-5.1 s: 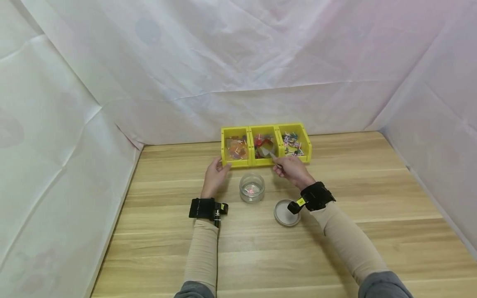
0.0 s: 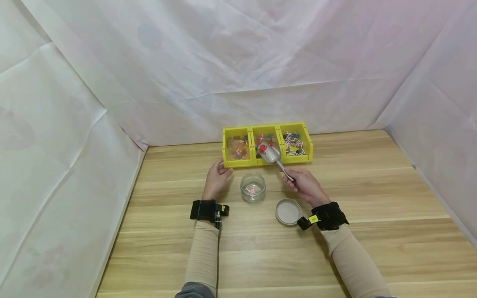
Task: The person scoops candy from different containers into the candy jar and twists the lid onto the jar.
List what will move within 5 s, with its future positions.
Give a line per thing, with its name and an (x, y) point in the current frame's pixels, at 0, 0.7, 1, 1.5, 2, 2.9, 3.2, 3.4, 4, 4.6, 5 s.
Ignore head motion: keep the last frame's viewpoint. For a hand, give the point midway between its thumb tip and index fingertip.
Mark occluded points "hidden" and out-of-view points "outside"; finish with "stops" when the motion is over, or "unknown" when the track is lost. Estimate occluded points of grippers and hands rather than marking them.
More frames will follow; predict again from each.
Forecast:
metal candy scoop: (274, 158) (275, 160) (276, 160) (276, 161) (275, 163) (276, 164) (276, 165) (275, 164) (274, 167) stops
left hand: (228, 163) (228, 165) (228, 167) (231, 171) (236, 174) (246, 178) (250, 183) (251, 183) (254, 185) stops
right hand: (284, 171) (286, 173) (286, 174) (286, 175) (286, 177) (288, 178) (288, 178) (288, 178) (287, 180) stops

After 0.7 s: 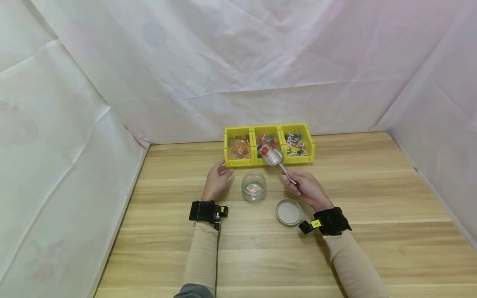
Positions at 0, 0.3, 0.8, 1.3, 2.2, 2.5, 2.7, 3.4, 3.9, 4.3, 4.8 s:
metal candy scoop: (277, 160) (277, 160) (277, 161) (276, 163) (277, 164) (277, 165) (276, 164) (275, 167) (275, 168) (273, 169) (271, 170)
left hand: (229, 164) (229, 166) (232, 170) (237, 173) (247, 177) (251, 182) (252, 183) (255, 184) (257, 185) (257, 185) (255, 182)
right hand: (287, 173) (287, 174) (287, 175) (287, 177) (289, 178) (289, 178) (288, 179) (288, 180) (289, 181) stops

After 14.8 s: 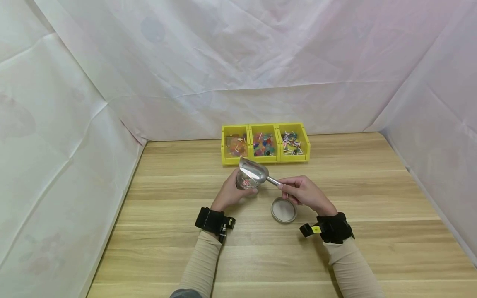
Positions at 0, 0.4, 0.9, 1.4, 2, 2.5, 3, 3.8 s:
metal candy scoop: (261, 175) (260, 174) (260, 173) (263, 168) (266, 163) (266, 159) (264, 158) (266, 153)
left hand: (252, 179) (252, 179) (251, 178) (240, 172) (239, 170) (251, 171) (264, 175) (278, 173)
right hand: (278, 187) (277, 187) (276, 187) (279, 183) (281, 178) (281, 176) (279, 175) (277, 172)

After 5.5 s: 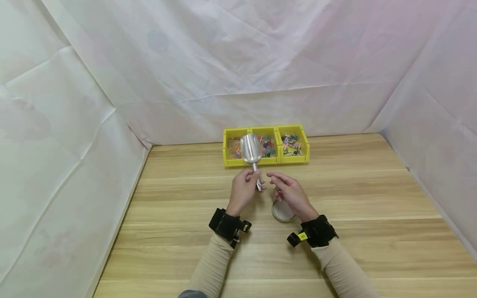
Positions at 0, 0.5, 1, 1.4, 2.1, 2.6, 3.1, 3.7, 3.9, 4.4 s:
metal candy scoop: (253, 156) (239, 155) (232, 155) (230, 156) (234, 154) (234, 153) stops
left hand: (260, 174) (246, 172) (235, 170) (232, 168) (234, 166) (234, 163) (234, 161) (234, 161) (233, 161) (238, 161)
right hand: (270, 177) (270, 181) (277, 181) (280, 180) (284, 176) (285, 173) (284, 174) stops

